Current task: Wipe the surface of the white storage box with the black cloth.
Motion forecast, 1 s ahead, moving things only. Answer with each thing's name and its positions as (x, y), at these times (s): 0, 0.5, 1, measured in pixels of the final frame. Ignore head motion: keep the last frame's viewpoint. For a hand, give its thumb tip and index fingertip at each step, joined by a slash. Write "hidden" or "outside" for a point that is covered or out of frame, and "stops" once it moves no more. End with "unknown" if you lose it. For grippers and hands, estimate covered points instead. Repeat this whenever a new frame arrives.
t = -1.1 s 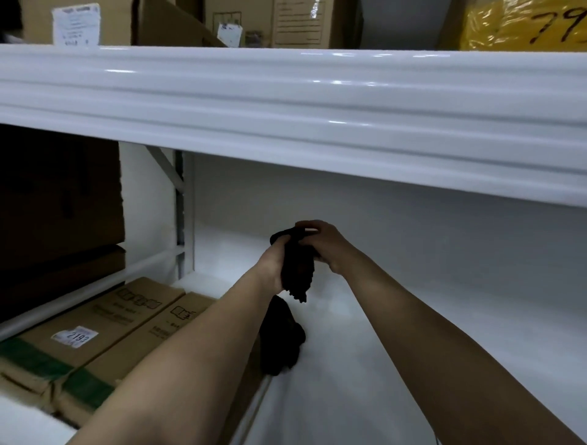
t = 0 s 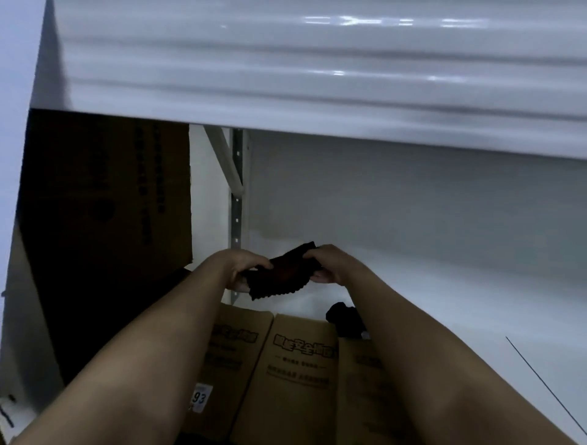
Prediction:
black cloth: (282, 273) (264, 292) (257, 299)
left hand: (274, 270)/(266, 276) (260, 257)/(243, 268) (264, 260)/(254, 270)
right hand: (302, 257)/(304, 259) (276, 284)/(286, 274) (269, 294)/(267, 292)

